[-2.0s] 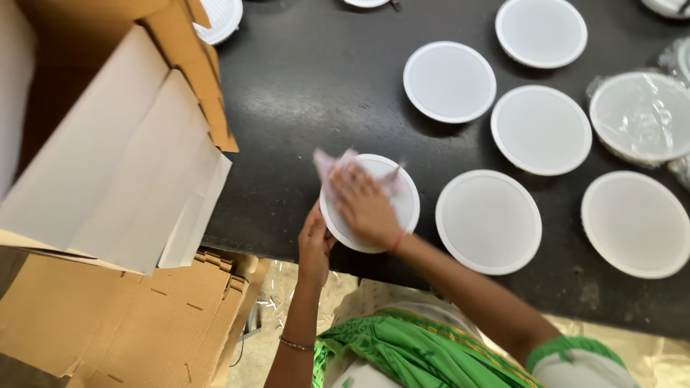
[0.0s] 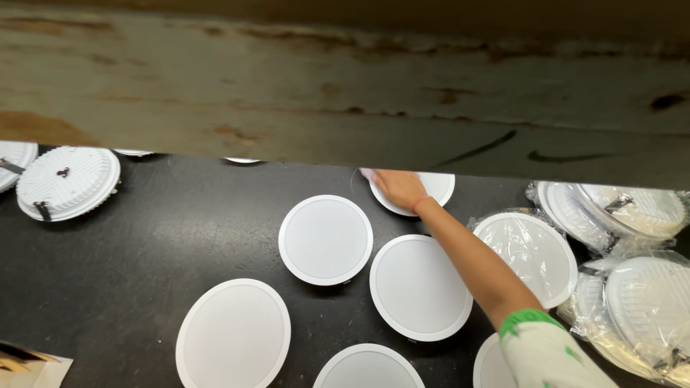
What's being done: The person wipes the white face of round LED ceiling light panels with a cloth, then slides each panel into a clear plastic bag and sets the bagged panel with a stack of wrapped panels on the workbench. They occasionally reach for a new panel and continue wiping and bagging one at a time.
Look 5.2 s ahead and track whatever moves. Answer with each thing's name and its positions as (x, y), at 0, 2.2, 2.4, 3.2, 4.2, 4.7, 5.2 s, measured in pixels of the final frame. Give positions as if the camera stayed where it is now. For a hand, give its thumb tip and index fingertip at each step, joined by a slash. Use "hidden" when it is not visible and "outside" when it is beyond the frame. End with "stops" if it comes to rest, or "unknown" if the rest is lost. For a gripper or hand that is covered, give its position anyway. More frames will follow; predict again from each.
pink cloth: (370, 175) outside stops
round white LED panel: (369, 374) (369, 374) (369, 374) (369, 374) (369, 374) outside (386, 353)
right hand: (377, 176)/(375, 165) outside outside outside outside outside outside/(409, 382)

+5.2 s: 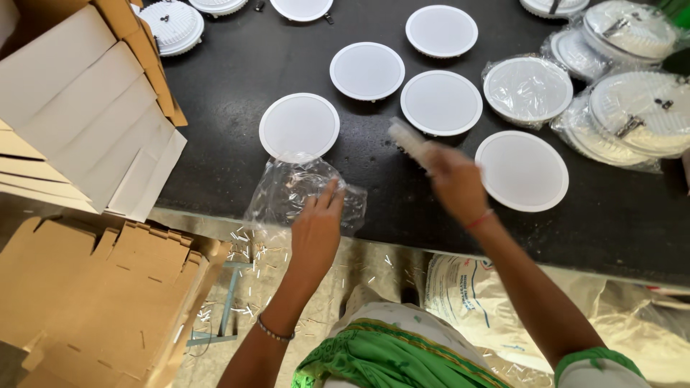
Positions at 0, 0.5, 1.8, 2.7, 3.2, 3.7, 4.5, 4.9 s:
round white LED panel: (416, 147) (462, 213) (423, 207) (415, 171) (423, 213) (423, 212) (414, 208) (420, 205)
clear plastic bag: (304, 197) (363, 209) (400, 177) (418, 173) (427, 193) (424, 197) (414, 198) (422, 200)
left hand: (329, 214)/(343, 188) (402, 206)/(412, 169) (450, 228)/(462, 193) (404, 187)/(413, 184) (391, 161)/(397, 173) (411, 163)/(408, 149) (418, 175)/(415, 148) (389, 180)/(412, 172)
right hand: (433, 158)/(433, 154) (512, 193)/(497, 190) (468, 221)/(457, 215) (476, 183)/(475, 165) (447, 186)/(431, 177) (426, 167)/(419, 166) (425, 168)/(419, 169) (422, 170)/(423, 170)

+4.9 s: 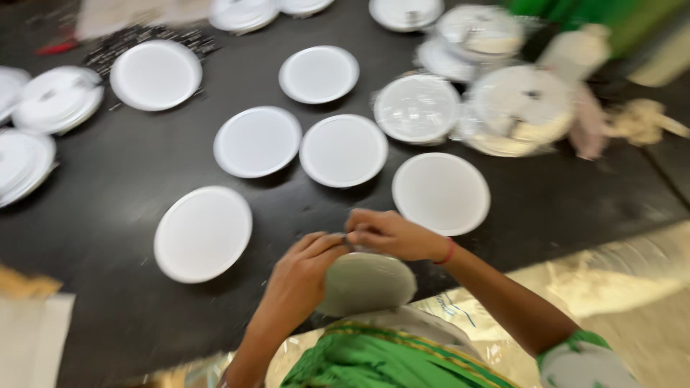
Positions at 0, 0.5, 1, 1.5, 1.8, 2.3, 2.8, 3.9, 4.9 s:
round white LED panel: (364, 282) (415, 226) (415, 80) (423, 100) stops
clear plastic bag: (364, 276) (408, 225) (415, 80) (423, 100) stops
clear plastic bag: hidden hidden hidden hidden hidden hidden hidden (401, 222) (310, 252)
left hand: (323, 267)/(343, 250) (318, 230)/(303, 198) (292, 293)/(279, 270) (323, 294)/(317, 274) (364, 289)/(364, 274) (373, 333)/(372, 320) (353, 364)/(348, 357) (351, 220)/(341, 221) (349, 253)/(340, 231)
right hand: (352, 242)/(354, 237) (453, 196)/(458, 197) (420, 109)/(420, 101) (479, 179)/(470, 175) (530, 303)/(519, 306) (471, 323)/(468, 329) (465, 309)/(461, 293) (447, 182)/(438, 160) (372, 215)/(378, 208)

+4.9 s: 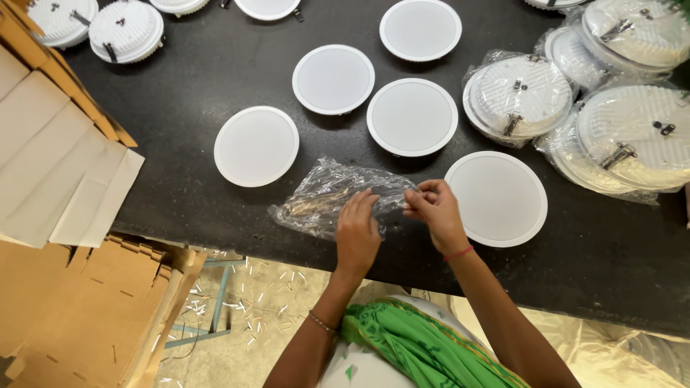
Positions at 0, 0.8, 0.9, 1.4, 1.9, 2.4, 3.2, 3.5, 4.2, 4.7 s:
round white LED panel: (496, 198) (496, 198) (496, 198) (496, 198) (496, 198) (496, 198) (496, 193) (517, 208) (440, 241) (414, 234)
clear plastic bag: (340, 200) (381, 214) (387, 217) (390, 217) (362, 219) (352, 216) (346, 213) (349, 215) (357, 199) (369, 207)
left hand: (374, 216)/(374, 193) (416, 275)/(424, 249) (362, 243)/(352, 218) (316, 219)/(315, 215) (288, 208)/(283, 215) (358, 197)/(347, 167) (399, 241)/(389, 209) (403, 221)/(392, 196) (429, 233)/(422, 203) (456, 244)/(453, 213)
right hand: (412, 191)/(421, 186) (357, 204)/(360, 169) (351, 209)/(352, 173) (350, 207)/(359, 158) (358, 256)/(363, 211) (400, 282)/(390, 258) (480, 233)/(481, 207) (574, 207)/(568, 203) (487, 252)/(475, 242) (463, 249)/(452, 238)

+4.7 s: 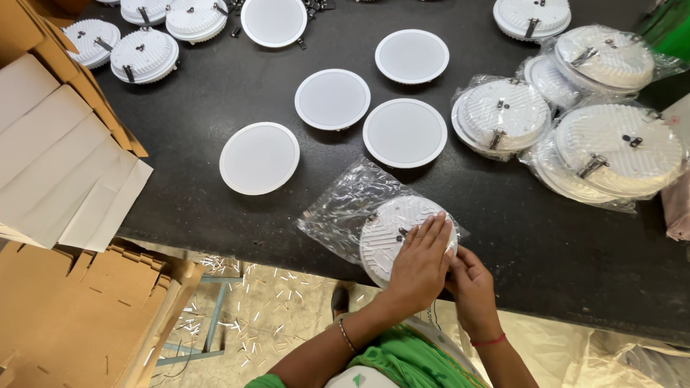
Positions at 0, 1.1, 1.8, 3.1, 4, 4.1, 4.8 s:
round white LED panel: (408, 241) (364, 207) (377, 252) (390, 247) (385, 243) (388, 241) (520, 97)
clear plastic bag: (364, 216) (366, 208) (371, 236) (387, 235) (386, 235) (389, 234) (517, 96)
left hand: (447, 250)/(444, 221) (374, 245)/(382, 243) (347, 199)/(356, 202) (398, 212)/(388, 201) (363, 219)/(385, 207) (363, 216)/(380, 195) (309, 226)/(314, 210)
right hand: (455, 257)/(445, 247) (435, 233)/(439, 211) (397, 231)/(386, 219) (398, 209)/(396, 215) (388, 221)/(389, 217) (395, 220)/(396, 213) (524, 116)/(532, 127)

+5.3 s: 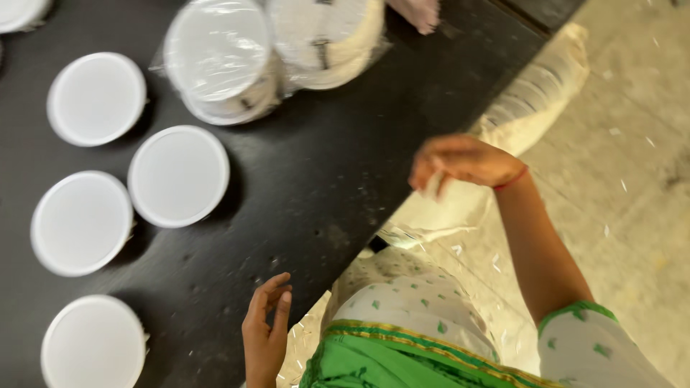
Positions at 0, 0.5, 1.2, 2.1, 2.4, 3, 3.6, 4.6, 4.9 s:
round white LED panel: (179, 176) (179, 176) (179, 176) (179, 176) (179, 176) (179, 176) (179, 176) (186, 169) (174, 139)
clear plastic bag: hidden hidden (451, 203) (209, 274) (224, 277) (258, 251) (243, 262) (222, 283) (222, 280)
left hand: (286, 294)/(284, 277) (346, 292)/(346, 280) (357, 277)/(357, 263) (160, 299)/(166, 296) (171, 322)/(181, 317) (205, 310)/(209, 304) (194, 324)/(196, 326) (310, 240)/(258, 229) (287, 243)/(252, 236)
right hand: (431, 157)/(415, 166) (408, 236)/(409, 231) (479, 198)/(477, 192) (271, 175)/(269, 173) (250, 231)/(245, 219) (277, 244)/(259, 245) (252, 265)/(212, 246) (213, 206)/(193, 190) (204, 134)/(203, 131)

